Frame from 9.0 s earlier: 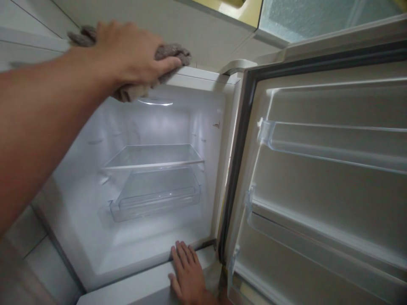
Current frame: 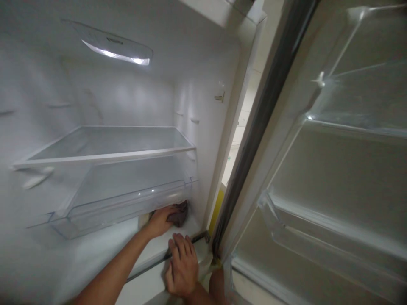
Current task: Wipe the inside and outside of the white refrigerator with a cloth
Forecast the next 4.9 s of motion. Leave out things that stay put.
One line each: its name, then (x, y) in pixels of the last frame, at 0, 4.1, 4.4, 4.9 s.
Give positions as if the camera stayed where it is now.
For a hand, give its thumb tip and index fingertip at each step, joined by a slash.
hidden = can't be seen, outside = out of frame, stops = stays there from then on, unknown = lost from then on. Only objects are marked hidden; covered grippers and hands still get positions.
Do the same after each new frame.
brown and cream patterned cloth: (170, 215) (170, 211) (119, 249) (146, 253)
left hand: (177, 217)/(179, 211) (181, 213)/(180, 203) (134, 249)/(143, 233) (153, 267)/(166, 242)
right hand: (169, 266)/(168, 242) (174, 257)/(175, 233) (180, 254)/(175, 232) (178, 254)/(175, 233)

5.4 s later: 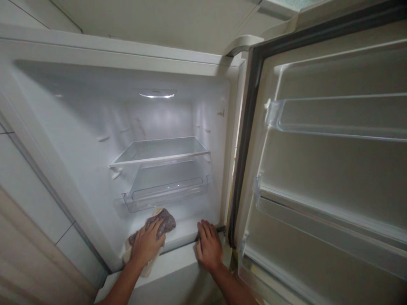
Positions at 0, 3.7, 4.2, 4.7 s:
brown and cream patterned cloth: (151, 235) outside outside (207, 198)
left hand: (162, 232)/(163, 219) outside (168, 270)/(168, 250) (115, 261)/(93, 255)
right hand: (202, 241)/(197, 222) (124, 270)/(117, 250) (202, 301)/(198, 267) (200, 223)/(205, 199)

